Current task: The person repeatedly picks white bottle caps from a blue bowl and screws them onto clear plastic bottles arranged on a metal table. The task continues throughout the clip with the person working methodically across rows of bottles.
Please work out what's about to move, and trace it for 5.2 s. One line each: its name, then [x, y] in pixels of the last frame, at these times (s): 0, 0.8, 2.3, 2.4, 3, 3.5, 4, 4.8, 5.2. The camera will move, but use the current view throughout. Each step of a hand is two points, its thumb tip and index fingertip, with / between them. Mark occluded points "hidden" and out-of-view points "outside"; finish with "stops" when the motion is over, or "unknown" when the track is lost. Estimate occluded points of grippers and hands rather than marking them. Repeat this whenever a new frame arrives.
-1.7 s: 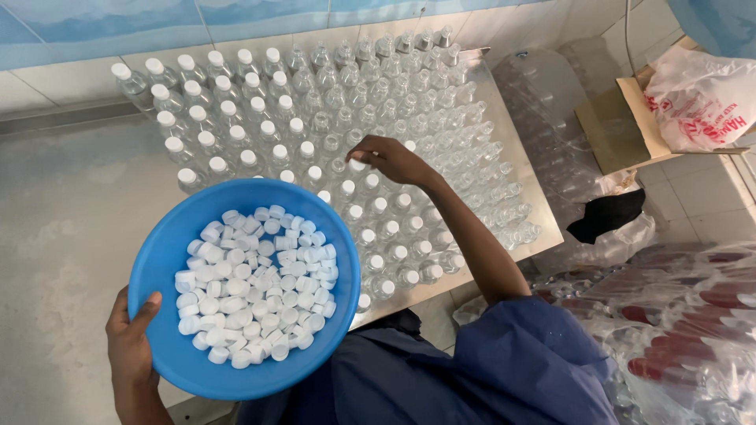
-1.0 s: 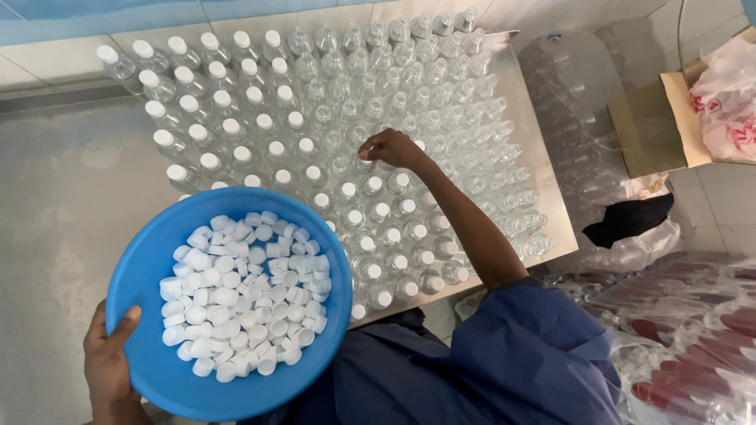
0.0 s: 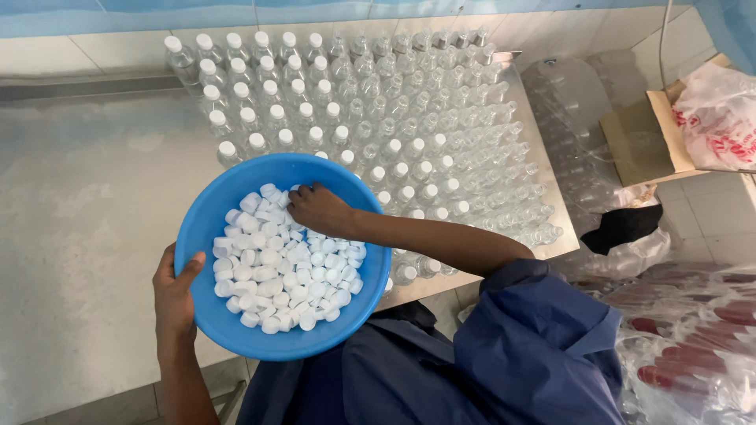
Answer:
blue plastic bowl of caps: [283, 256] [277, 262] [285, 253] [285, 252] [264, 251] [269, 262] [264, 272] [276, 259] [283, 254]
white bottle cap: hidden hidden hidden hidden [327, 236] [438, 119] stops
left hand: [204, 251]/[197, 235] [198, 256]/[191, 241] [206, 246]/[202, 229] [205, 245]/[200, 228] [190, 250]/[183, 238] [194, 256]/[186, 242] [190, 259]/[179, 247] [198, 254]/[190, 239] [206, 247]/[199, 231]
right hand: [310, 207]/[301, 208] [365, 157]/[362, 144] [287, 216]/[281, 208] [287, 222]/[271, 213] [318, 248]/[300, 226] [430, 127]/[431, 112] [423, 115]/[422, 118] [409, 109]/[408, 96] [310, 202]/[303, 204]

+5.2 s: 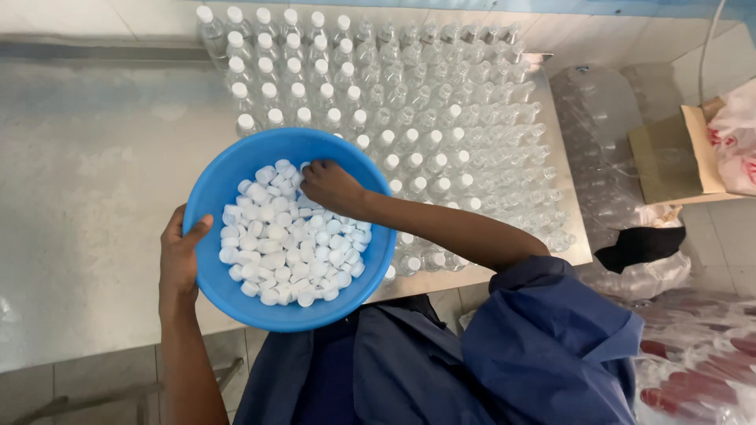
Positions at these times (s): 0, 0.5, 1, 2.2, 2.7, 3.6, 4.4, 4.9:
blue plastic bowl of caps: [289, 229] [283, 231] [274, 244] [294, 233] [287, 231] [280, 243] [284, 240] [295, 231]
white bottle cap: hidden [356, 155] [434, 112] stops
white bottle cap: hidden hidden hidden hidden [311, 199] [405, 116] [405, 114] [408, 108]
left hand: [216, 213]/[210, 197] [208, 218]/[203, 200] [201, 225]/[195, 215] [210, 217]/[208, 202] [210, 215]/[207, 200] [203, 223]/[199, 212] [207, 221]/[202, 210] [212, 213]/[211, 197]
right hand: [322, 184]/[315, 185] [356, 178]/[341, 161] [425, 124]/[423, 115] [332, 151]/[322, 157] [332, 191]/[305, 197] [397, 123]/[396, 116] [400, 113]/[398, 117] [306, 185]/[289, 185]

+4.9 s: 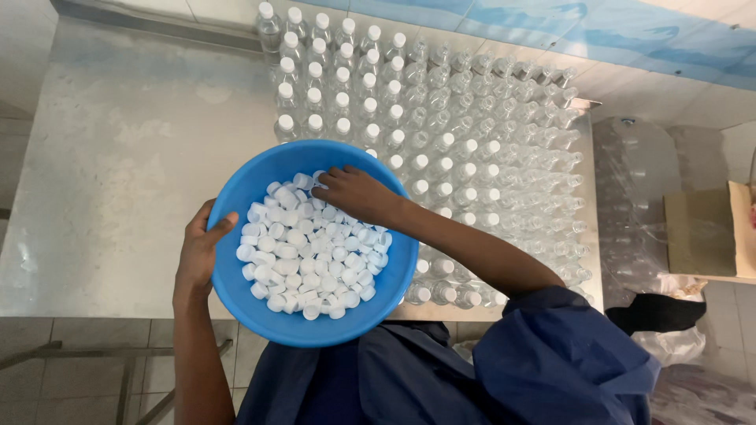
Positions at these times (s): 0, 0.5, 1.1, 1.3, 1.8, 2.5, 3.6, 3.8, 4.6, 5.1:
blue plastic bowl of caps: [313, 243] [306, 243] [300, 251] [298, 251] [296, 255] [314, 243] [290, 250] [284, 249] [285, 257] [314, 240]
white bottle cap: hidden [339, 209] [421, 138] [421, 136] [420, 140] [425, 135] stops
left hand: [238, 212]/[239, 195] [233, 213]/[233, 197] [229, 219]/[230, 204] [228, 220]/[227, 204] [224, 223]/[223, 208] [240, 212]/[242, 196] [222, 219]/[220, 207] [216, 219]/[210, 211] [219, 220]/[208, 210] [239, 208]/[242, 192]
right hand: [332, 196]/[316, 193] [340, 228]/[325, 212] [414, 145]/[412, 135] [417, 133]/[418, 134] [417, 139]/[410, 140] [339, 183]/[329, 182] [479, 126]/[478, 115] [476, 129]/[478, 122] [477, 125]/[471, 122] [384, 151]/[372, 141]

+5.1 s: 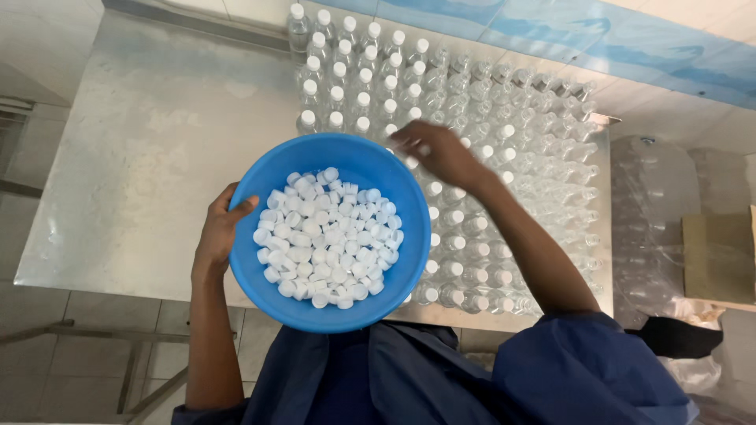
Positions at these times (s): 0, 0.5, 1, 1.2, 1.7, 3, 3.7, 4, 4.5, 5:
blue plastic bowl of caps: [330, 233] [327, 232] [319, 232] [315, 232] [306, 240] [306, 246] [326, 233] [321, 233] [313, 238] [307, 244]
white bottle cap: hidden hidden [328, 191] [342, 197] [467, 121] [481, 132] [482, 120] stops
white bottle cap: hidden hidden hidden hidden hidden hidden hidden [336, 193] [465, 111] [463, 115]
left hand: [261, 195]/[265, 181] [263, 196]/[265, 182] [254, 197]/[256, 185] [251, 196]/[252, 183] [245, 201]/[241, 190] [245, 209]/[240, 198] [258, 195]/[260, 183] [255, 194]/[259, 182] [248, 200]/[250, 190] [242, 205]/[241, 194]
right hand: [403, 150]/[392, 140] [345, 187]/[335, 178] [342, 195]/[323, 186] [337, 214]/[332, 194] [463, 126]/[464, 111] [483, 129]/[474, 127] [340, 190]/[329, 182] [337, 200]/[322, 200] [452, 120]/[455, 112] [456, 113]/[453, 120]

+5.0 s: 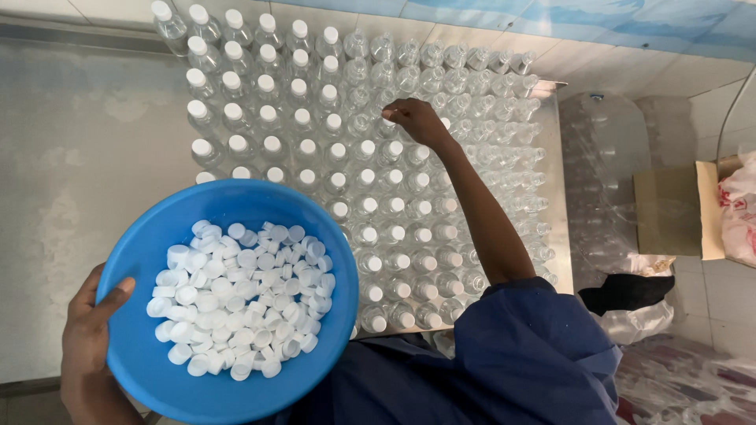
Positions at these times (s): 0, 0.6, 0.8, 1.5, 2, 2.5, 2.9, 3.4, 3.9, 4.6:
blue plastic bowl of caps: [228, 301] [226, 302] [226, 302] [242, 289] [239, 290] [238, 294] [235, 296] [235, 298] [244, 288] [230, 284]
left hand: [130, 280]/[133, 261] [131, 282]/[134, 262] [130, 285]/[134, 266] [142, 271]/[146, 248] [140, 269]/[148, 247] [137, 275]/[143, 252] [135, 276]/[140, 256] [135, 279]/[140, 259] [136, 271]/[143, 251] [133, 267]/[138, 247]
right hand: [384, 112]/[383, 117] [385, 118]/[382, 115] [387, 118]/[383, 114] [254, 209]/[240, 203] [224, 245]/[216, 244] [360, 125]/[358, 109] [360, 112]/[356, 112] [361, 116]/[356, 112] [314, 131]/[307, 129] [281, 239]/[264, 230]

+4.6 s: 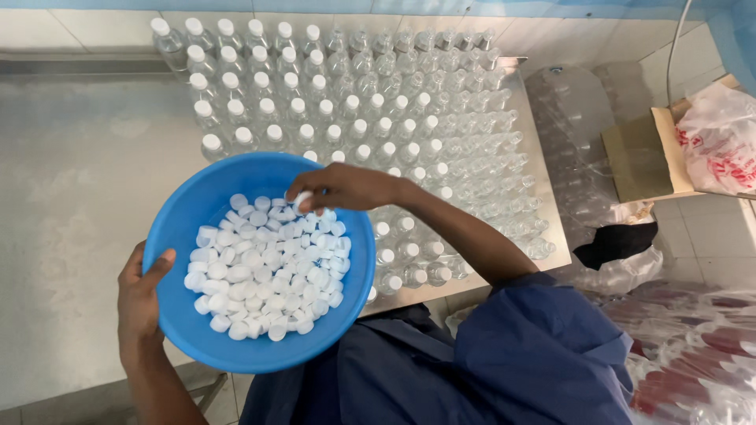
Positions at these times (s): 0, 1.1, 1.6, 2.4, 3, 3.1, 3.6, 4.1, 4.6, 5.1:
blue plastic bowl of caps: [259, 262] [235, 290] [265, 273] [260, 265] [251, 279] [249, 281] [244, 287] [255, 277] [267, 263] [261, 267]
white bottle cap: [304, 201] [412, 87] [411, 84] [409, 77] stops
white bottle cap: hidden hidden hidden [276, 229] [393, 77] [392, 85] [394, 86] [393, 86] [389, 81] [389, 81]
left hand: [173, 250]/[173, 236] [154, 272]/[135, 269] [172, 262]/[170, 247] [171, 253]/[171, 237] [165, 265]/[161, 252] [163, 268]/[158, 255] [158, 267]/[147, 260] [167, 264]/[163, 251] [176, 249]/[178, 233] [171, 255]/[172, 238]
right hand: [304, 206]/[287, 203] [416, 86]/[407, 85] [372, 84]/[371, 73] [274, 220]/[266, 236] [386, 85]/[385, 75] [388, 93]/[385, 85] [391, 88]/[387, 87] [391, 87]/[387, 86] [267, 222]/[266, 209] [295, 179]/[283, 168]

